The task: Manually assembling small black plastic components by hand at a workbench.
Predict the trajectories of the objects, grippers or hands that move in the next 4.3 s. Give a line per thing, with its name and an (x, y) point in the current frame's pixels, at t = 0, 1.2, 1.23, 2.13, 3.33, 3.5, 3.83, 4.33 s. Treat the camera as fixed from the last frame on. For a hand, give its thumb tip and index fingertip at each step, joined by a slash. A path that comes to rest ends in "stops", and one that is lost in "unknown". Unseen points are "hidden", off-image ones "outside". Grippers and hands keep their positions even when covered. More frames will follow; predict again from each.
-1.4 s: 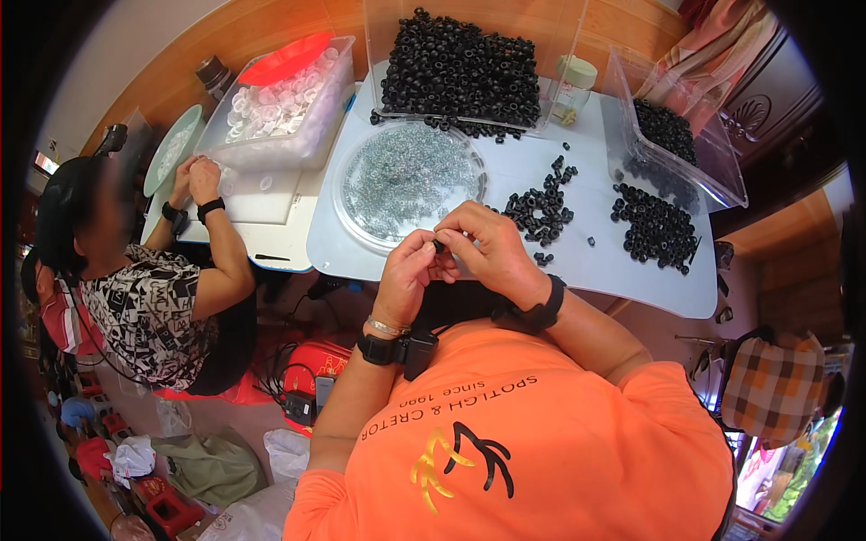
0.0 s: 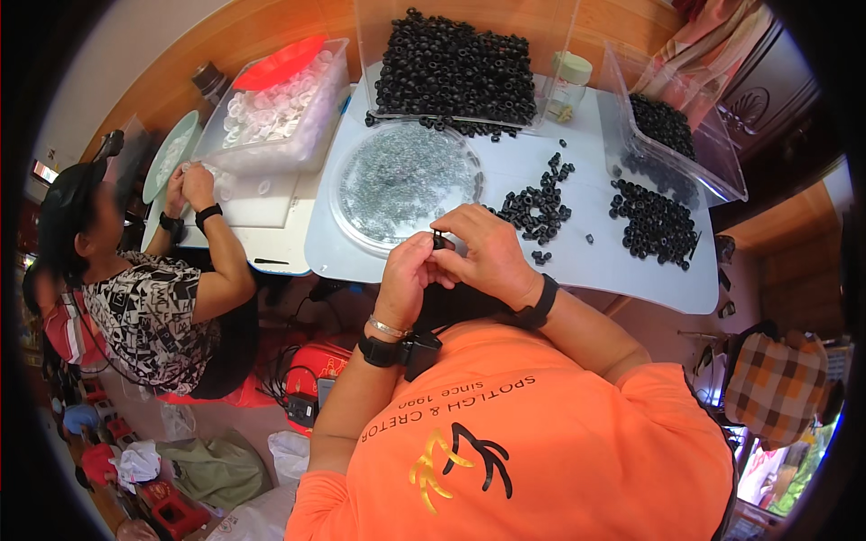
small black plastic component: (440, 241) (443, 242) (442, 243) (447, 245) (478, 130) (493, 121) (485, 133) (484, 139)
left hand: (423, 236)/(447, 245) (429, 239)/(448, 258) (428, 240)/(447, 258) (434, 243)/(453, 252) (466, 129)/(488, 145) (478, 121)/(498, 132) (474, 132)/(491, 141) (476, 138)/(488, 146)
right hand: (441, 252)/(441, 229) (447, 250)/(445, 233) (447, 251)/(444, 234) (451, 251)/(448, 233) (482, 142)/(481, 120) (493, 133)/(492, 111) (488, 142)/(490, 116) (490, 149)/(489, 122)

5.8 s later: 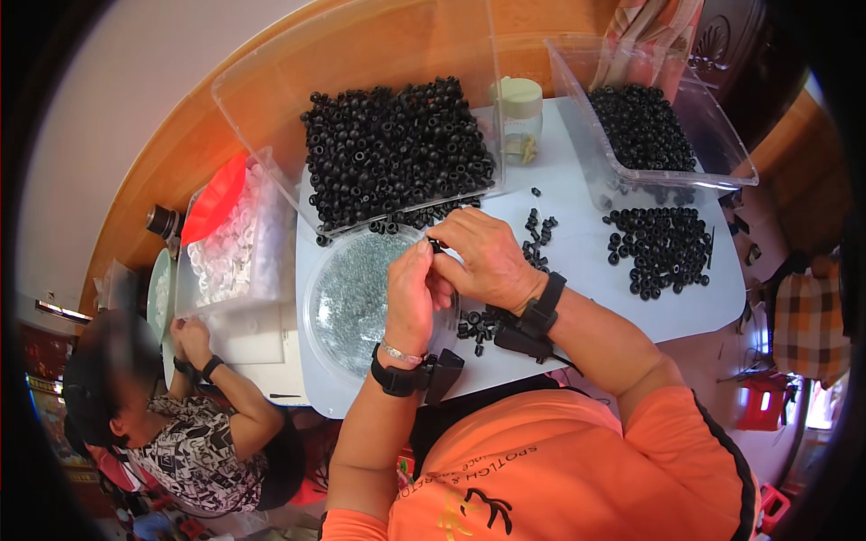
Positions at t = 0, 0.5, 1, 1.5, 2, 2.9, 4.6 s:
left hand: (419, 240)/(446, 270) (420, 237)/(441, 240) (427, 240)/(443, 247) (421, 241)/(444, 267) (423, 246)/(439, 276) (419, 241)/(438, 266) (407, 238)/(434, 239)
right hand: (443, 255)/(439, 240) (447, 245)/(441, 224) (445, 254)/(435, 233) (443, 254)/(446, 234) (441, 262)/(452, 251) (436, 257)/(442, 242) (433, 250)/(420, 229)

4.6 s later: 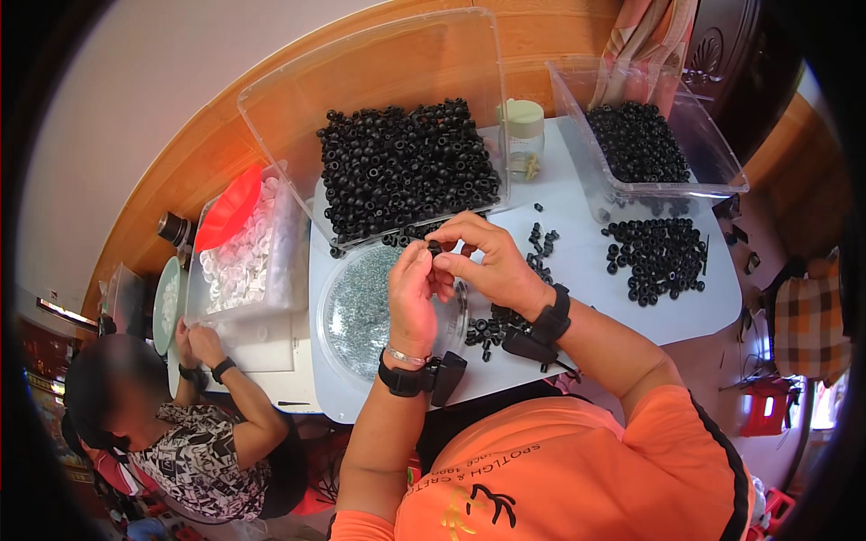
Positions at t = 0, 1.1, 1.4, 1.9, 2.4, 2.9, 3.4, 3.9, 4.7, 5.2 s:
small black plastic component: (434, 249) (653, 66) hidden hidden hidden hidden hidden hidden hidden hidden
black plastic ring housing: hidden hidden hidden hidden hidden (414, 239) (428, 237) (431, 248) (431, 246) (382, 243)
left hand: (419, 249)/(443, 250) (422, 250)/(445, 262) (408, 246)/(430, 256) (378, 246)/(401, 250) (376, 245)/(399, 249) (366, 247)/(383, 248) (413, 241)/(428, 242) (420, 245)/(438, 240) (419, 245)/(437, 245) (372, 245)/(390, 246)
right hand: (443, 261)/(432, 240) (646, 70)/(650, 57) (519, 196)/(519, 187) (448, 274)/(445, 252) (456, 272)/(447, 248) (425, 244)/(417, 233) (438, 245)/(428, 229) (436, 257)/(426, 243) (435, 254)/(426, 241) (444, 292)/(436, 279)

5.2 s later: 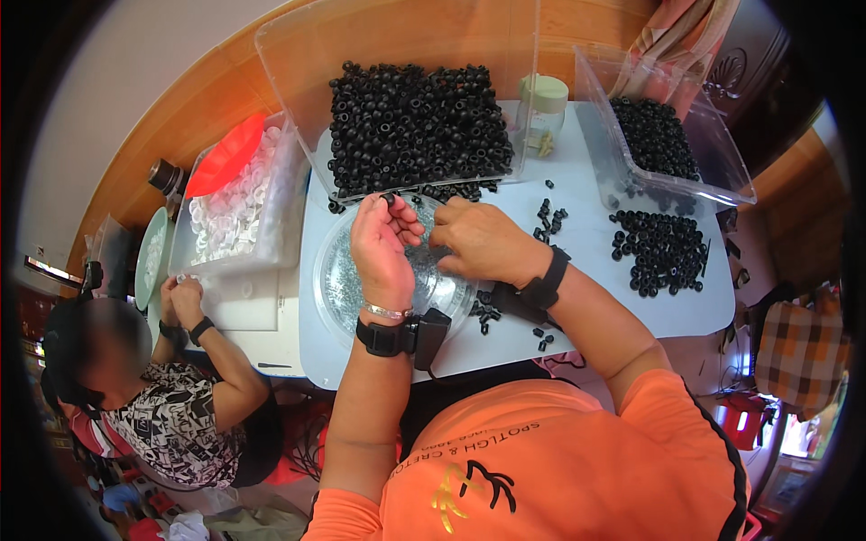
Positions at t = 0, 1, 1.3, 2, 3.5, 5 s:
black plastic ring housing: (388, 199) (398, 200) (420, 208) (413, 206) (435, 209) (385, 190)
small metal spring: hidden (426, 221) (433, 206) (424, 202) (435, 198) hidden
left hand: (377, 200)/(396, 204) (386, 203)/(402, 204) (407, 204)/(424, 210) (396, 203)/(415, 209) (423, 206)/(440, 217) (371, 196)/(398, 189)
right hand: (446, 258)/(439, 243) (436, 224)/(435, 219) (441, 204)/(440, 203) (435, 205)/(432, 211) (451, 195)/(445, 196) (525, 126)/(515, 112)

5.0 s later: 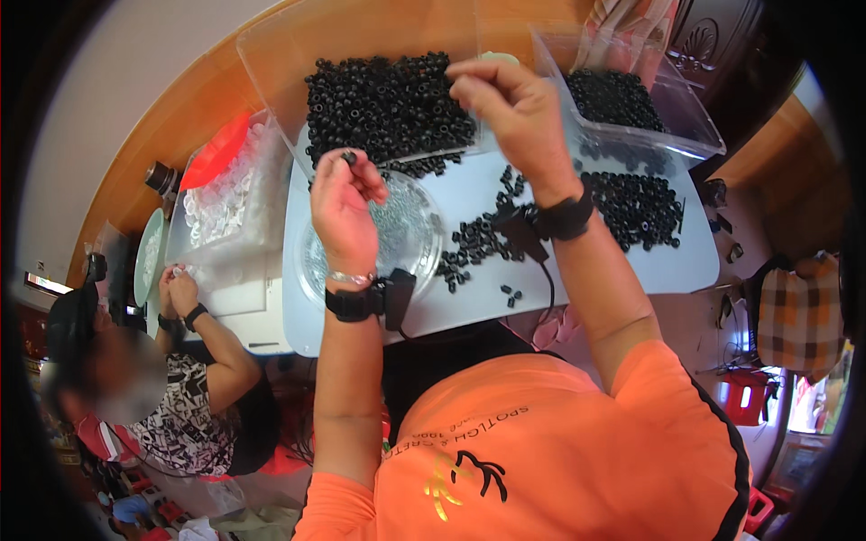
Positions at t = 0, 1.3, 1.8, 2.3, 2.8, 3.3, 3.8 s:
black plastic ring housing: (349, 158) (415, 326) (421, 342) (428, 338) (429, 336) (418, 329) (426, 332)
small black plastic insert: hidden (454, 276) (417, 322) (429, 311) (427, 332) hidden hidden
left hand: (337, 163)/(361, 157) (401, 330)/(420, 326) (409, 345)/(431, 341) (417, 344)/(439, 338) (418, 336)/(437, 335) (407, 330)/(428, 326) (412, 326)/(435, 316)
right hand: (461, 87)/(452, 77) (465, 276)/(453, 262) (429, 320)/(415, 314) (437, 306)/(427, 307) (438, 329)/(434, 326) (431, 340)/(412, 316) (432, 340)/(413, 319)

